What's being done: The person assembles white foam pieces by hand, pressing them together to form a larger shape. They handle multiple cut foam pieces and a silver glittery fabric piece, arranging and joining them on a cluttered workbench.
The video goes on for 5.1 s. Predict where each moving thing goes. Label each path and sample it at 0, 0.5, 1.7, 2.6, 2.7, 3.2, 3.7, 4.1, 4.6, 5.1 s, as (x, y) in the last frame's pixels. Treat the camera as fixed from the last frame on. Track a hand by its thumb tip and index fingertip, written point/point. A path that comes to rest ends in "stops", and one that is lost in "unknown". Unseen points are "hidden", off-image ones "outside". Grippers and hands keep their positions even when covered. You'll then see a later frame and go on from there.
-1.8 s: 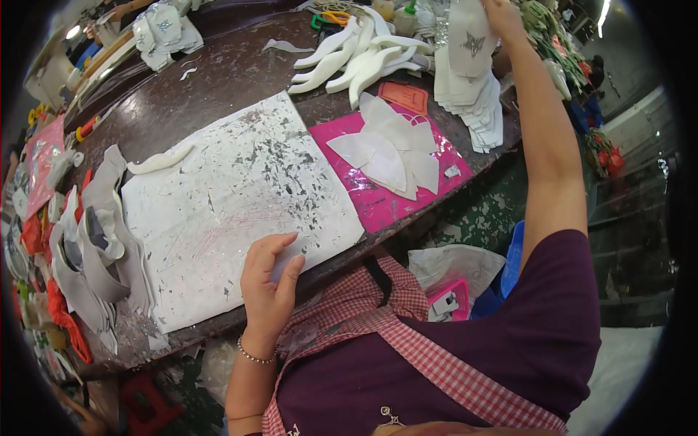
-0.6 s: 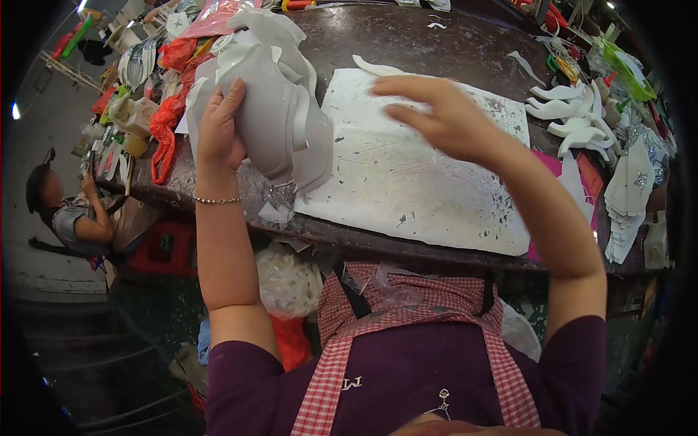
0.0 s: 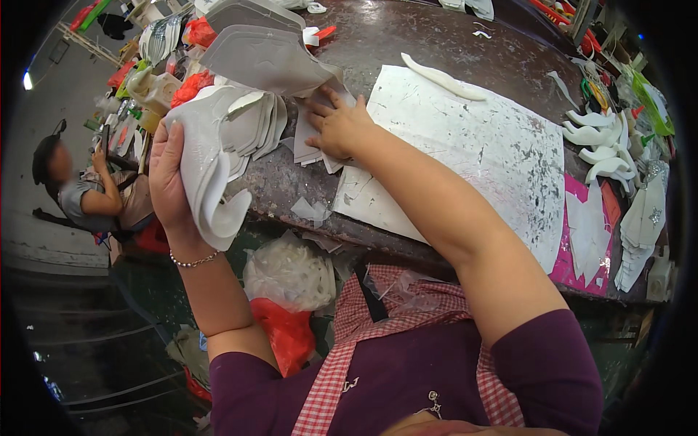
grey shoe upper with silver glitter panel: (286, 63) (286, 58) (311, 86) (319, 69) (337, 77) (504, 185) (501, 212) (500, 219) (526, 181) (489, 204)
grey and white shoe upper: (256, 16) hidden (282, 181) (282, 123) (277, 106) (271, 85) (368, 61) (358, 77) stops
stack of grey shoe uppers: (216, 153) (204, 121) (262, 87) stops
left hand: (166, 128)/(181, 108) (168, 81)/(186, 60) (296, 111)/(287, 105) (261, 67)/(249, 77) (260, 63)/(250, 71) (232, 43)/(227, 50) (386, 87)/(366, 72) (486, 220)/(480, 212) (471, 264)/(474, 241) (423, 251)/(418, 228)
right hand: (309, 142)/(309, 114) (307, 134)/(311, 113) (301, 91)/(317, 97) (341, 84)/(355, 79) (371, 68)/(382, 69) (536, 167)/(534, 161) (537, 226)/(514, 183) (519, 212)/(512, 183) (569, 168)/(563, 126) (580, 214)/(593, 214)

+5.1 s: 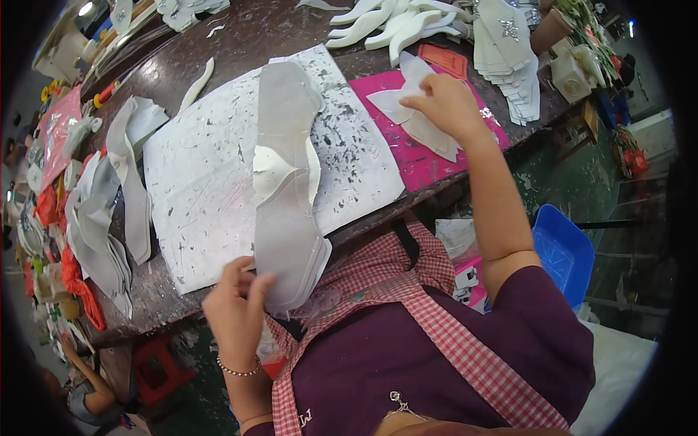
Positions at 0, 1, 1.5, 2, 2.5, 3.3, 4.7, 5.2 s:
grey shoe upper with silver glitter panel: (286, 183) (288, 173) (279, 154) (279, 158) (290, 175) (294, 172) (293, 161) (255, 166)
thin white petal-shaped sheet: (420, 109) (348, 162) (289, 179) (295, 192) (296, 220) (294, 228) (292, 219) (264, 227)
left hand: (257, 275)/(240, 259) (268, 174)/(283, 176) (272, 196)/(290, 181) (289, 203)/(290, 189) (298, 227)/(302, 216) (299, 232)/(306, 231) (300, 221)/(295, 217) (267, 202)/(258, 186)
right hand: (403, 100)/(422, 86) (372, 162)/(358, 148) (316, 185)/(311, 166) (314, 196)/(308, 175) (311, 176)/(314, 178) (301, 203)/(305, 187) (317, 216)/(312, 204) (300, 233)/(293, 212)

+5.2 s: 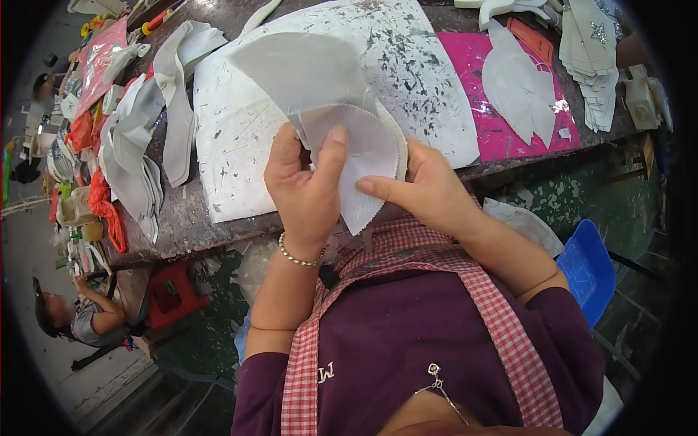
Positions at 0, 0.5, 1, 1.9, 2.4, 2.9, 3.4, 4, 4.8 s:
grey shoe upper with silver glitter panel: (327, 96) (265, 154) (323, 125) (352, 119) (352, 119) (352, 119) (338, 108) (379, 119) (396, 108)
thin white petal-shaped sheet: (358, 158) (266, 221) (280, 115) (329, 109) (329, 109) (329, 109) (311, 125) (325, 196) (341, 223)
curved white foam strip: (260, 15) (260, 15) (260, 15) (277, 11) (341, 8) (267, 107) (354, 178) (357, 134) (364, 146)
left hand: (338, 135)/(331, 117) (275, 152)/(257, 136) (255, 191)/(263, 170) (261, 21)/(253, 17) (332, 67)/(332, 30) (247, 160)/(249, 145) (292, 80)/(292, 69) (323, 138)/(344, 123) (359, 158)/(358, 138)
right hand: (368, 177)/(362, 153) (356, 187)/(373, 170) (331, 107)/(325, 67) outside (349, 53)/(352, 44) (400, 248)/(400, 231) (364, 176)/(350, 175) (360, 138)/(356, 120) (385, 137)/(389, 127)

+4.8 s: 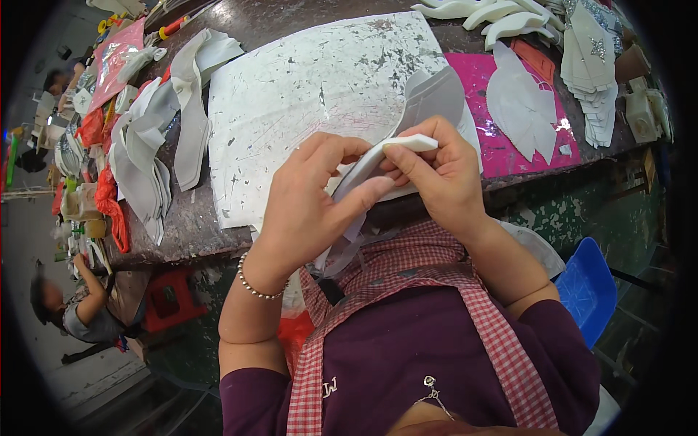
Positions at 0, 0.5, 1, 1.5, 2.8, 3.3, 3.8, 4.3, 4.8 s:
grey shoe upper with silver glitter panel: (404, 125) (403, 135) (414, 114) (414, 158) (325, 129) (317, 133) (245, 88) (340, 104) (363, 160)
thin white petal-shaped sheet: (352, 226) (367, 207) hidden hidden hidden hidden hidden hidden hidden
curved white foam strip: (373, 159) (376, 158) (396, 148) (409, 150) (312, 147) (305, 146) (235, 250) (291, 277) hidden
left hand: (368, 170)/(368, 152) (379, 164)/(368, 142) (375, 164)/(384, 142) (382, 177)/(399, 144) (311, 146)/(301, 139) (318, 148)/(296, 135) (227, 130)/(248, 91) (206, 67)/(239, 43) (265, 15)/(300, 19)
right hand: (393, 151)/(396, 142) (413, 155)/(417, 153) (412, 141)/(422, 125) (429, 136)/(421, 125) (344, 150)/(340, 137) (344, 154)/(326, 134) (276, 101)/(278, 61) (408, 126)/(349, 43) (398, 156)/(366, 109)

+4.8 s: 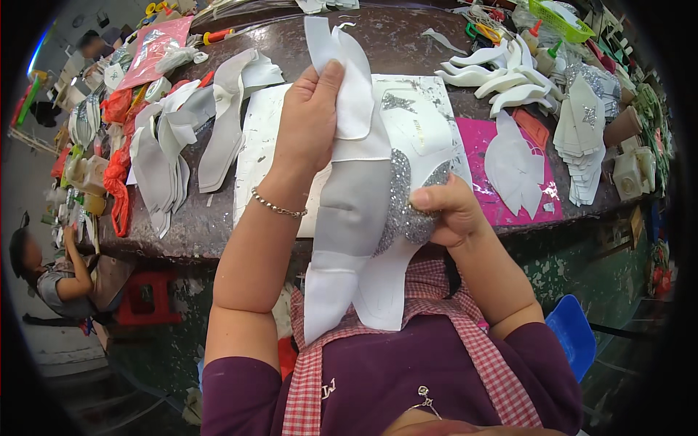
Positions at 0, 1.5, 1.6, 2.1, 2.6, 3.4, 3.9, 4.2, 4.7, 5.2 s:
grey shoe upper with silver glitter panel: (380, 196) (388, 173) (388, 178) (386, 184) (386, 187) (385, 176) (365, 150) (362, 155) (357, 151) (361, 144)
thin white petal-shaped sheet: hidden hidden hidden hidden hidden hidden (359, 138) (355, 141) (354, 136) (371, 125)
left hand: (330, 60)/(354, 70) (372, 156)/(358, 157) (375, 156)/(361, 164) (372, 152)/(347, 163) (372, 161)/(365, 167) (360, 189)/(363, 168) (351, 176)/(350, 168) (337, 172)/(337, 169) (343, 161)/(332, 158) (346, 162)/(331, 153)
right hand: (413, 194)/(392, 155) (403, 214)/(391, 162) (404, 211)/(391, 163) (407, 217)/(390, 170) (405, 231)/(386, 178) (414, 192)/(399, 142) (392, 168)/(385, 162) (394, 162)/(384, 156) (373, 154)/(377, 146) (377, 193)/(362, 161)

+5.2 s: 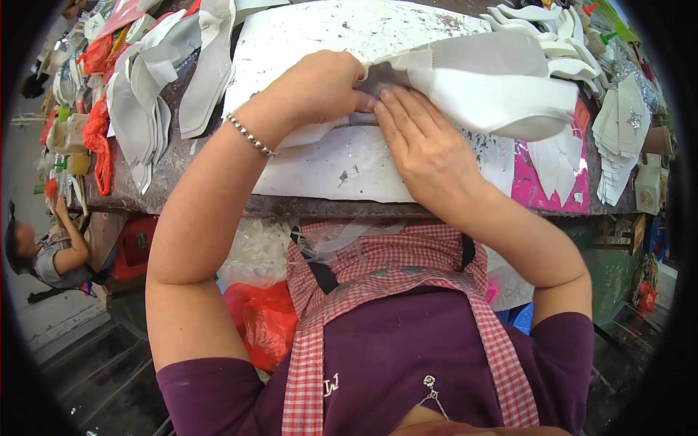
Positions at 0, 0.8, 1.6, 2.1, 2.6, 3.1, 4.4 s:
grey shoe upper with silver glitter panel: (387, 82) (372, 80) (370, 85) (360, 81) (364, 97) (370, 93) (400, 116)
thin white petal-shaped sheet: (404, 60) (394, 55) (391, 65) (400, 72) (409, 80) (408, 76) (426, 95)
left hand: (364, 101)/(346, 89) (328, 105)/(324, 85) (319, 112)/(301, 99) (304, 107)/(277, 78) (283, 122)/(289, 107) (312, 121)/(298, 140) (264, 122)/(248, 129)
right hand: (403, 145)/(388, 103) (380, 146)/(367, 104) (363, 143)/(348, 106) (356, 132)/(343, 113) (362, 150)/(337, 118) (347, 146)/(329, 110) (350, 162)/(332, 131)

